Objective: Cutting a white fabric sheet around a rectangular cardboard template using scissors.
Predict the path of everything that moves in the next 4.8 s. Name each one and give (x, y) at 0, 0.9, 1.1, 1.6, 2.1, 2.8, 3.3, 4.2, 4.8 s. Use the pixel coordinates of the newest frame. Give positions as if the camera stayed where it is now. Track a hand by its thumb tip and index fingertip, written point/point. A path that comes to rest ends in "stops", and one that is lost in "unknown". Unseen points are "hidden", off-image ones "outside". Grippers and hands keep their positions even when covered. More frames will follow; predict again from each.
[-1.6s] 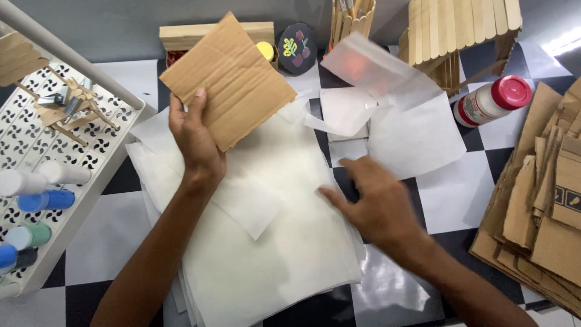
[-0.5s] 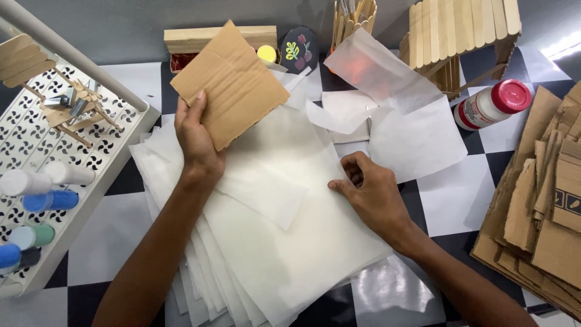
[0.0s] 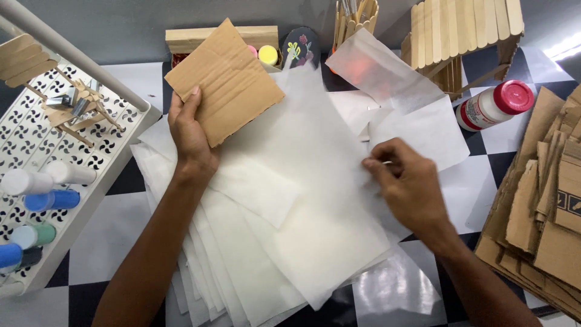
brown cardboard square: (225, 83) (285, 123) (295, 129) (300, 127) (307, 144) (297, 146) (285, 136) (276, 128) (275, 122)
white fabric sheet: (304, 186) (351, 91) (349, 95) (342, 98) (328, 104) (318, 130) (305, 124) (293, 112) (282, 113)
black-handled scissors: hidden hidden hidden hidden hidden hidden (390, 154) (404, 156) (400, 124)
white fabric offcut: (401, 102) (401, 102) (401, 102) (401, 102) (401, 102) (401, 102) (401, 102) (428, 101) (389, 123)
left hand: (197, 87)/(190, 73) (246, 94)/(257, 105) (260, 105)/(269, 101) (269, 109)/(240, 58) (282, 116)/(281, 115) (282, 123)/(273, 123) (267, 118)/(258, 116) (252, 115)/(254, 113) (251, 113)/(252, 109)
right hand: (368, 163)/(371, 158) (423, 117)/(429, 112) (415, 117)/(422, 114) (418, 121)/(427, 115) (406, 121)/(405, 115) (366, 149)/(375, 124) (391, 170)/(387, 153) (411, 167)/(407, 169) (411, 138)/(409, 127)

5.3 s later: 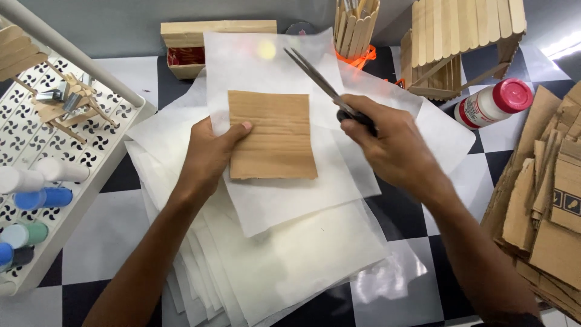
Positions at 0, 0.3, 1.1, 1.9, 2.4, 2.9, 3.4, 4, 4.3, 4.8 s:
brown cardboard square: (271, 135) (270, 151) (271, 148) (268, 147) (251, 151) (257, 146) (261, 151) (248, 143) stops
white fabric sheet: (286, 127) (285, 150) (281, 148) (279, 147) (258, 150) (263, 148) (263, 151) (253, 149) stops
black-handled scissors: (338, 100) (305, 120) (308, 138) (348, 101) (345, 111) (346, 113) (344, 110) (344, 106) (347, 106) (348, 101)
left hand: (254, 118)/(249, 116) (258, 134)/(246, 120) (281, 137)/(266, 107) (295, 157)/(272, 124) (305, 172)/(270, 135) (315, 170)/(282, 138) (318, 185)/(282, 146) (297, 187)/(272, 144) (303, 167)/(273, 138) (302, 154)/(268, 118)
right hand: (343, 126)/(337, 106) (300, 159)/(306, 116) (312, 144)/(309, 120) (333, 125)/(345, 101) (322, 137)/(335, 118) (321, 135)/(338, 117) (321, 138)/(335, 117) (325, 133)/(337, 112) (325, 133)/(338, 113) (336, 123)/(343, 110)

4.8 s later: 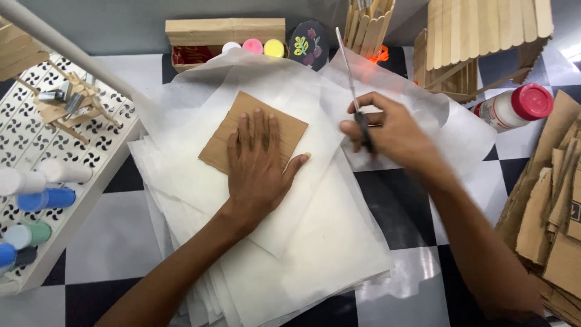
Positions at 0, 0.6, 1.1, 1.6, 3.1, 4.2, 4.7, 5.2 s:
black-handled scissors: (356, 104) (384, 164) (383, 154) (368, 149) (365, 145) (361, 142) (357, 145) (346, 140)
left hand: (307, 157)/(272, 119) (302, 156)/(271, 115) (302, 156)/(271, 116) (303, 156)/(270, 116) (315, 170)/(271, 116) (314, 171)/(270, 115) stops
right hand: (343, 128)/(350, 113) (404, 188)/(398, 184) (385, 177)/(392, 173) (376, 171)/(366, 163) (365, 165)/(370, 162) (362, 166)/(366, 158) (359, 165)/(362, 160) (347, 165)/(350, 158)

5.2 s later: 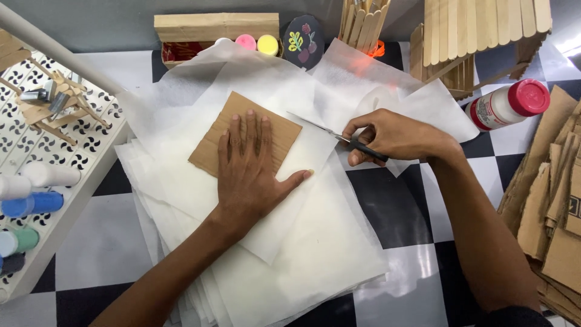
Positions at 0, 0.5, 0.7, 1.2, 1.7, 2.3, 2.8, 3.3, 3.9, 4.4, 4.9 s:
black-handled scissors: (342, 137) (338, 135) (337, 135) (328, 131) (323, 128) (319, 124) (313, 121) (307, 118) (300, 114) (294, 111) (290, 108)
right hand: (344, 163)/(346, 155) (339, 160)/(342, 151) (339, 161)/(340, 152) (329, 158)/(335, 152) (324, 153)/(329, 147) (321, 151)/(325, 142) (315, 148)/(324, 130) (309, 145)/(320, 130) (301, 141)/(311, 126) (296, 139)/(305, 123) (293, 138)/(300, 116)

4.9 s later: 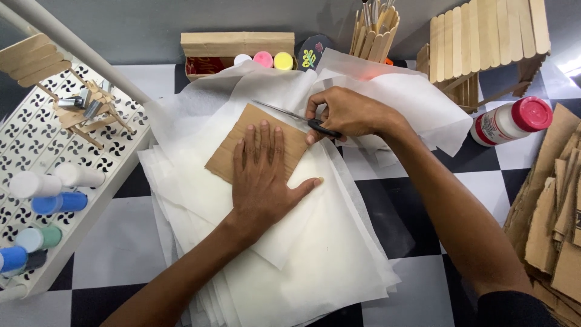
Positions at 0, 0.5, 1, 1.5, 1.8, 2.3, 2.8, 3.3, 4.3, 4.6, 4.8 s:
black-handled scissors: (303, 119) (297, 117) (295, 117) (317, 121) (320, 126) (340, 123) (350, 123) (351, 124) (367, 133) stops
left hand: (319, 182)/(278, 126) (319, 182)/(278, 127) (320, 182)/(278, 128) (318, 181)/(277, 127) (281, 157)/(277, 132) (256, 148)/(254, 121) (256, 148)/(253, 122) (257, 151)/(253, 127) (247, 142)/(228, 99) (251, 142)/(219, 87) (252, 142)/(216, 79)
right hand: (306, 147)/(313, 127) (299, 144)/(308, 125) (299, 142)/(304, 122) (321, 149)/(332, 132) (315, 151)/(324, 133) (347, 138)/(345, 121) (363, 137)/(361, 120) (359, 140)/(363, 123) (288, 140)/(300, 117) (288, 146)/(297, 128) (288, 143)/(296, 121)

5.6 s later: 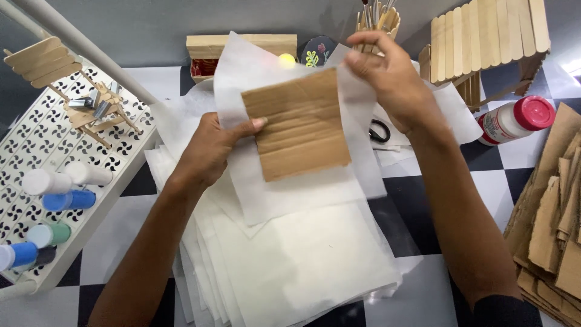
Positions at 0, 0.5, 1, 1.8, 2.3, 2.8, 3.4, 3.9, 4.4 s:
brown cardboard square: (298, 124) (266, 89) (263, 83) (263, 92) (246, 76) (244, 75) (239, 76) stops
white fabric sheet: (295, 132) (270, 103) (268, 95) (276, 103) (259, 91) (260, 87) (254, 87) stops
black-handled scissors: (377, 132) (359, 139) (357, 139) (393, 115) (342, 195) (316, 176) (314, 172) (316, 172) (310, 171)
left hand: (265, 120)/(267, 113) (236, 87)/(232, 89) (233, 91)/(229, 88) (232, 105)/(229, 97) (212, 95)/(210, 84) (214, 92)/(208, 85) (204, 92)/(202, 85) stops
right hand: (346, 57)/(349, 46) (364, 118)/(354, 117) (361, 147)/(364, 117) (420, 137)/(387, 119) (359, 216)/(346, 209) (325, 205)/(320, 187) (322, 206)/(317, 183) (322, 207)/(319, 185) (315, 209)/(316, 185)

